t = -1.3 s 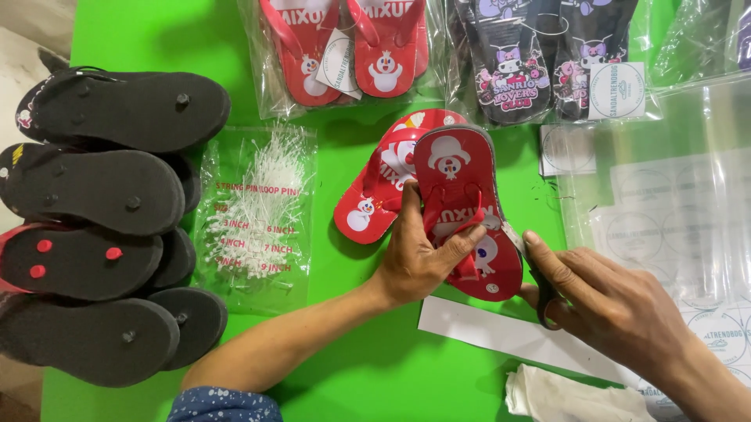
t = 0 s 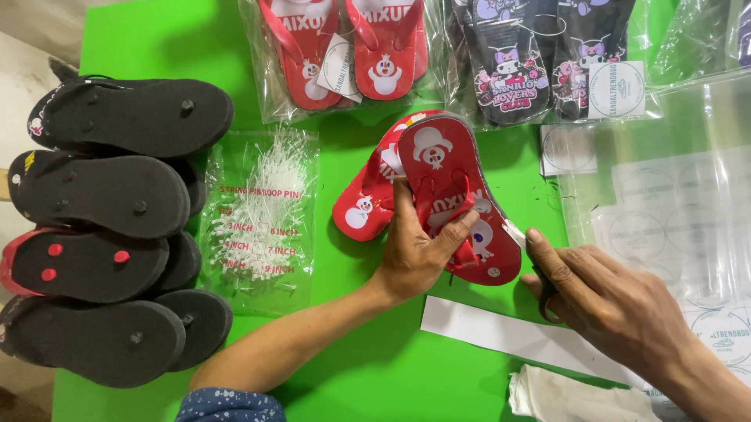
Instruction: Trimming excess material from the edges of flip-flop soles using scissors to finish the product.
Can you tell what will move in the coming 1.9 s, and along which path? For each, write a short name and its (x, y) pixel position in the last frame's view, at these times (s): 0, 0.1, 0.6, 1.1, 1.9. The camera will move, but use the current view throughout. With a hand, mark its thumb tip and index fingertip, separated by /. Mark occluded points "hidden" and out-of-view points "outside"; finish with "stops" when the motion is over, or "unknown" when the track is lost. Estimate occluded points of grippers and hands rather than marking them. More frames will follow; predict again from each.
left hand: (471, 215)/(441, 171) (470, 215)/(442, 177) (472, 218)/(441, 170) (475, 219)/(451, 185) (457, 205)/(429, 172)

